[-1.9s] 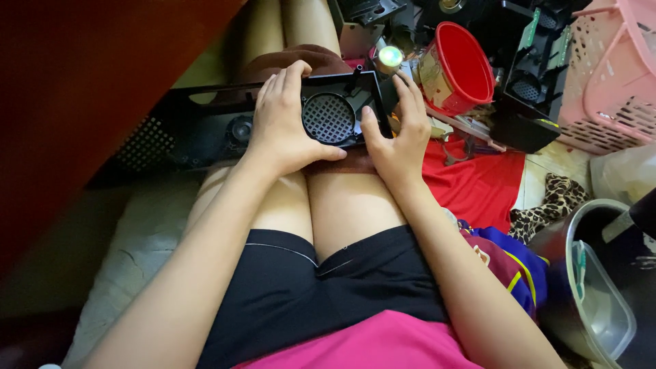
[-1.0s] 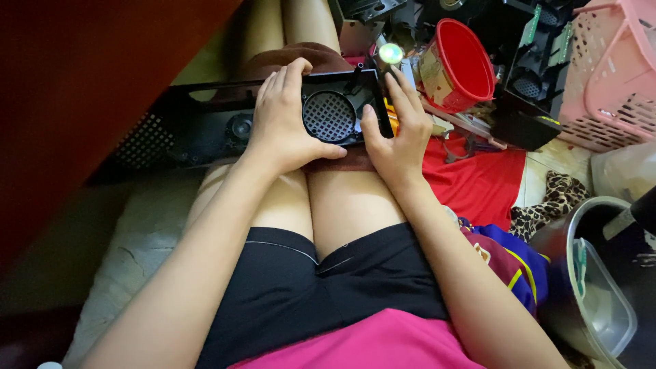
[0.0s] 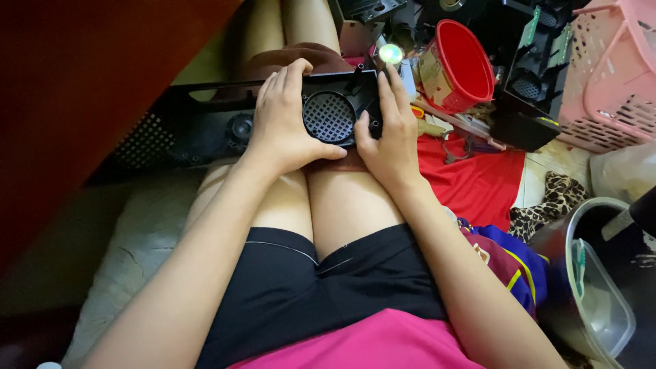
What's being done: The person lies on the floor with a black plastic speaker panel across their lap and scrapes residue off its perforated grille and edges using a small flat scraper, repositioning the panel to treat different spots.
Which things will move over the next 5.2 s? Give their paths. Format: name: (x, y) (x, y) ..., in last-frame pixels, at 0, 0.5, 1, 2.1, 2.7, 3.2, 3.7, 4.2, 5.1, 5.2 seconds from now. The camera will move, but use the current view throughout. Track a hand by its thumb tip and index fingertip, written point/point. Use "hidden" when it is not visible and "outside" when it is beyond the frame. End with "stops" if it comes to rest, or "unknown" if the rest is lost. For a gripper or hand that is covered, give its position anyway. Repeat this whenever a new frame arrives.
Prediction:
black plastic speaker panel: (241, 128) (241, 133) (237, 124) (237, 126) (236, 126) (236, 126) (330, 122) (385, 118) (455, 118) (423, 127)
left hand: (337, 150)/(311, 68) (337, 157)/(307, 74) (335, 156)/(312, 67) (336, 154)/(309, 71) (335, 154)/(307, 71) (337, 154)/(308, 70) (337, 144)/(333, 83) (304, 159)/(283, 46) (333, 87)/(336, 99) (328, 94)/(324, 111)
right hand: (365, 117)/(381, 73) (359, 114)/(372, 73) (363, 120)/(376, 73) (360, 116)/(382, 76) (364, 109)/(369, 76) (358, 113)/(350, 89) (451, 129)/(448, 85) (482, 141)/(476, 112) (375, 95)/(371, 60) (337, 107)/(326, 87)

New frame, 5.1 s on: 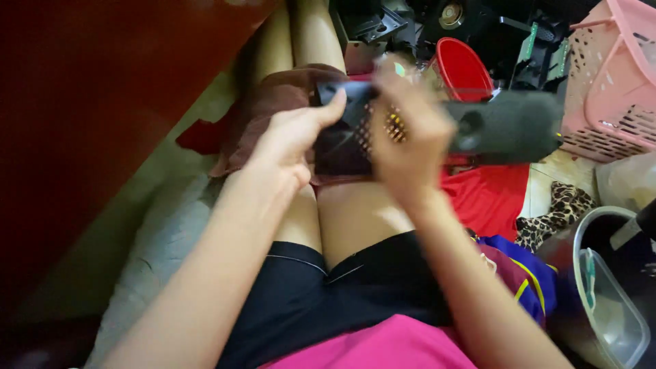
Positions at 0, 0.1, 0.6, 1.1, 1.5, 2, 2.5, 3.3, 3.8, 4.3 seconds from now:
black plastic speaker panel: (459, 128) (428, 137) (413, 125) (412, 127) (411, 130) (408, 127) stops
small flat yellowish scraper: hidden (357, 89) (347, 106) (356, 114) (368, 104) (367, 104) (364, 105) (355, 106) (364, 106) (363, 110)
left hand: (341, 99)/(343, 111) (336, 106)/(332, 122) (334, 105)/(331, 127) (344, 102)/(330, 140) (325, 113)/(320, 116) (328, 118)/(329, 126) stops
right hand: (381, 107)/(378, 75) (345, 119)/(334, 101) (337, 124)/(330, 111) (342, 126)/(341, 118) (359, 118)/(357, 110) (361, 116)/(357, 113) (356, 119)/(351, 116) (343, 123)/(343, 120) (353, 120)/(352, 118) (354, 121)/(352, 121)

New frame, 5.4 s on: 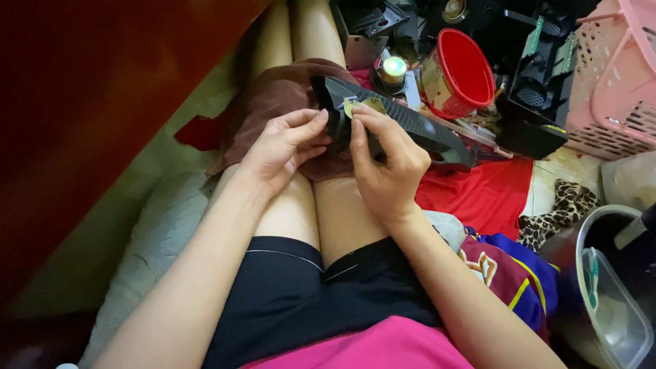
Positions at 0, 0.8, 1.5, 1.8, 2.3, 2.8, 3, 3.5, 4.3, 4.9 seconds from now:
black plastic speaker panel: (406, 122) (414, 119) (458, 86) (489, 65) (463, 66) (498, 44) (498, 41) (532, 62) (536, 68) (519, 68)
brown towel: (280, 101) (280, 101) (290, 131) (341, 160) (410, 192) (547, 168) (589, 194) (477, 207) (464, 208) (451, 212)
small flat yellowish scraper: (363, 107) (362, 97) (390, 71) (416, 38) (396, 59) (406, 41) (408, 47) (455, 62) (476, 61) (466, 58)
left hand: (326, 112)/(327, 120) (311, 84)/(325, 96) (380, 155)/(363, 149) (453, 178)/(453, 172) (407, 154)/(364, 149) (438, 158)/(444, 151) (449, 165)/(459, 146) (420, 151)/(430, 157) (441, 156)/(436, 150) (434, 163)/(428, 158)
right hand: (356, 118)/(352, 119) (336, 144)/(350, 103) (415, 111)/(381, 76) (453, 82)/(414, 40) (426, 103)/(383, 68) (413, 100)/(401, 50) (450, 81)/(402, 58) (481, 89)/(449, 68) (502, 90)/(467, 67) (509, 89)/(459, 67)

